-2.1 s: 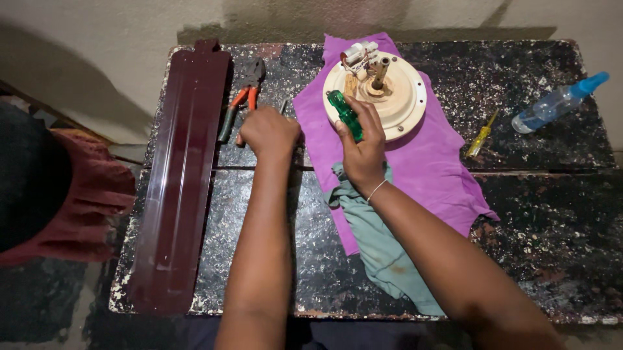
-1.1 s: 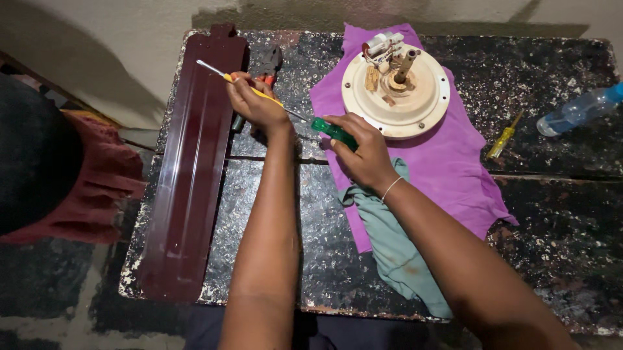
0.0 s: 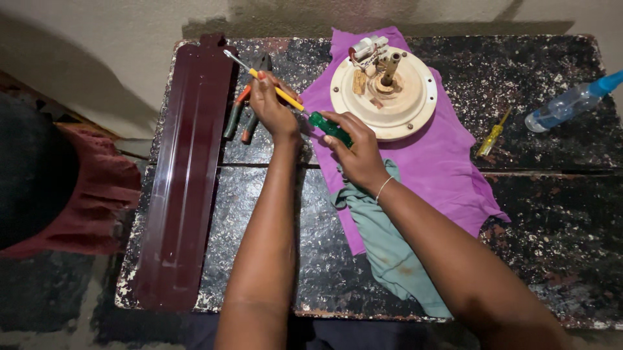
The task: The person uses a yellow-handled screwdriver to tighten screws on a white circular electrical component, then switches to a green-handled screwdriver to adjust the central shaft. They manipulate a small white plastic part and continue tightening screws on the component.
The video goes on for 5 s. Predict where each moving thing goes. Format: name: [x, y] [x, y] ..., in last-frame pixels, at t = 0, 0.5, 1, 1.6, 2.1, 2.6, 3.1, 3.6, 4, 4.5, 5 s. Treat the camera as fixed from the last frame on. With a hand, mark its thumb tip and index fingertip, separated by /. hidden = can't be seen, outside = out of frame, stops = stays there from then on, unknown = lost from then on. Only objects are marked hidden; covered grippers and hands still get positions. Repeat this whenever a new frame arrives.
green screwdriver handle: [330, 128] [331, 127] [337, 143] outside outside outside outside outside outside outside outside
yellow screwdriver shaft: [274, 89] [282, 87] [308, 90] outside outside [422, 6] [440, 4] [428, 18] [422, 17] [418, 21] [415, 28]
left hand: [258, 75]/[274, 83] [272, 78]/[288, 86] [299, 74]/[313, 72] [323, 75]/[338, 91] [329, 79]/[335, 93] stops
right hand: [324, 139]/[324, 114] [324, 137]/[325, 113] [322, 139]/[328, 115] outside outside outside outside outside outside outside outside

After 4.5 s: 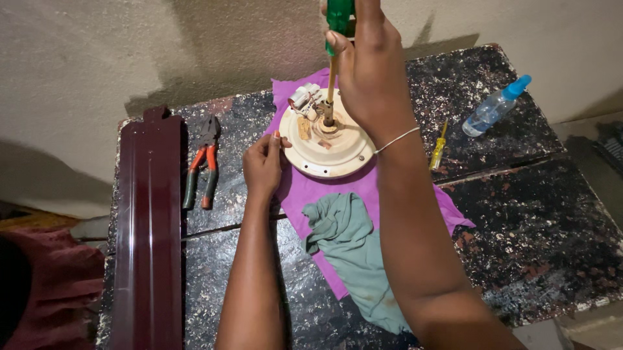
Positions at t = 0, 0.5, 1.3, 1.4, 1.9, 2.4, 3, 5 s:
green screwdriver handle: [340, 17] [345, 19] [338, 20] [341, 19] [337, 25] [339, 32] [321, 34] [325, 45]
white capacitor with plastic connector: [305, 96] [305, 96] [305, 96] [305, 96] [328, 121] [351, 146] [292, 109] [291, 141]
left hand: [275, 134]/[287, 144] [275, 133]/[286, 143] [274, 132]/[286, 144] [274, 133]/[286, 144] [275, 133]/[286, 144] [276, 133]/[286, 144] [237, 134]/[257, 134] [210, 142]/[234, 143]
right hand: [328, 26]/[338, 2] [319, 26]/outside [330, 23]/[350, 7] [327, 23]/[352, 2] [317, 30]/[345, 7] [309, 40]/[349, 30] [327, 42]/[329, 26] [341, 30]/[370, 19]

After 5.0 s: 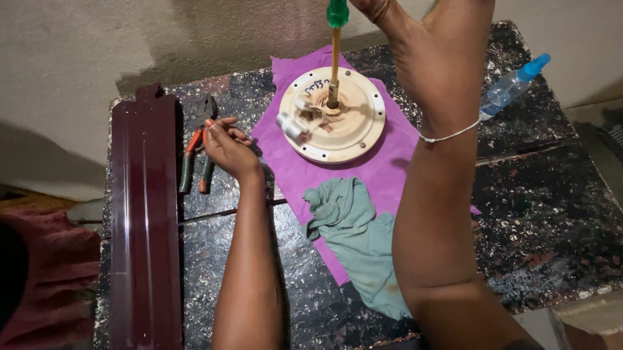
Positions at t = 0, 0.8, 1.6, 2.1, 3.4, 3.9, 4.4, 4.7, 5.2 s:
green screwdriver handle: [337, 13] [341, 20] [366, 8] [331, 11] [334, 21] [346, 14] [338, 31] [338, 27] [338, 22]
white capacitor with plastic connector: [294, 122] [296, 90] [358, 97] [306, 138] [295, 109] [306, 106] [358, 87] [326, 145] [310, 77]
left hand: [209, 123]/[234, 124] [215, 120]/[241, 122] [217, 119]/[243, 123] [217, 118]/[242, 121] [303, 127]/[281, 102] [312, 125]/[291, 101] [265, 112]/[259, 99] [262, 112]/[261, 102] [247, 114]/[249, 105]
right hand: outside [342, 10]/outside [326, 7]/outside [333, 12]/outside [332, 0]/[340, 7] [317, 10]/[333, 3] [330, 1]/[342, 6] [324, 10]/[339, 5] [352, 1]/[361, 19]

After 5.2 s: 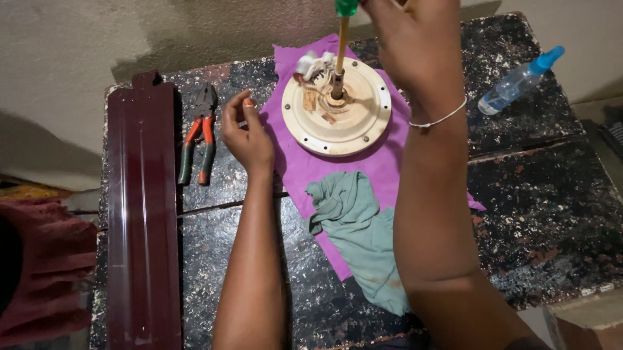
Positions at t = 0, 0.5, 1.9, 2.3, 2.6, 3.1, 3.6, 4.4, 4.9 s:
green screwdriver handle: [347, 7] [352, 10] [355, 12] [344, 11] hidden hidden hidden hidden [417, 98]
yellow screwdriver shaft: [342, 46] [345, 49] [347, 48] [340, 45] [352, 40] [375, 29] hidden hidden [417, 135]
white capacitor with plastic connector: [314, 65] [367, 71] [300, 105] [321, 57] [339, 67] [373, 86] stops
left hand: [248, 104]/[250, 95] [247, 102]/[251, 95] [248, 101]/[253, 94] [249, 101]/[254, 94] [249, 102]/[254, 94] [247, 100]/[252, 93] [262, 106]/[264, 101] [262, 117]/[263, 108] [264, 118]/[268, 111]
right hand: outside/[369, 5] outside outside outside unknown

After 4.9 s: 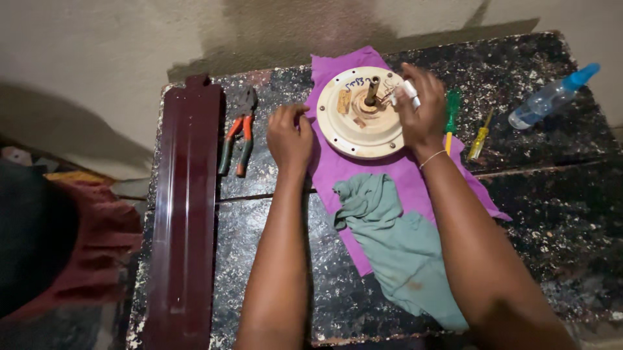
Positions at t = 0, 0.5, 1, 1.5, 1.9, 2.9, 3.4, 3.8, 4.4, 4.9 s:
white capacitor with plastic connector: [407, 94] [403, 91] [409, 95] [418, 92] [428, 75] [428, 86] [399, 103] [414, 99] [427, 84] [413, 77]
left hand: [301, 119]/[305, 112] [273, 122]/[275, 115] [230, 139]/[221, 143] [237, 145]/[226, 153] [255, 111]/[254, 112] [357, 114]/[362, 105] [376, 114]/[369, 98] [377, 116]/[373, 106] [380, 113]/[379, 92] [376, 112]/[377, 91]
right hand: [399, 93]/[404, 68] [389, 100]/[400, 73] [389, 100]/[402, 76] [393, 101]/[410, 69] [391, 103]/[414, 77] [393, 104]/[418, 96] [383, 114]/[399, 102] [398, 109]/[412, 87] [410, 95]/[437, 79] [410, 92]/[420, 79]

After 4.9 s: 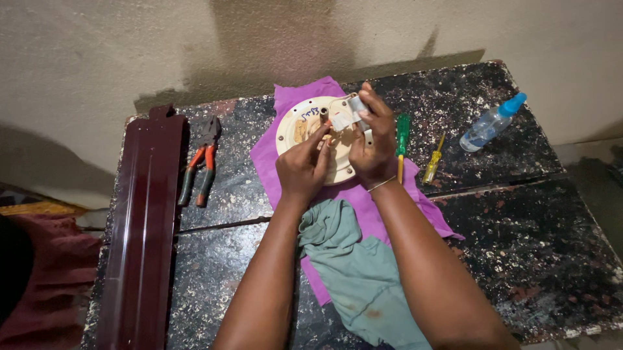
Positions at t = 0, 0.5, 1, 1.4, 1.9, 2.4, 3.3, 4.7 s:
white capacitor with plastic connector: [350, 112] [322, 120] [320, 132] [317, 132] [323, 137] [326, 143] stops
left hand: [329, 142]/[328, 122] [319, 140]/[306, 123] [314, 145]/[308, 118] [312, 146]/[305, 114] [320, 146]/[316, 122] [326, 153]/[321, 131] [325, 151]/[320, 130] [325, 152]/[319, 122]
right hand: [358, 123]/[361, 112] [330, 142]/[328, 133] [361, 126]/[366, 110] [342, 132]/[341, 113] [338, 137]/[339, 121] [339, 138]/[343, 123] [341, 136]/[340, 119] [336, 129]/[331, 118]

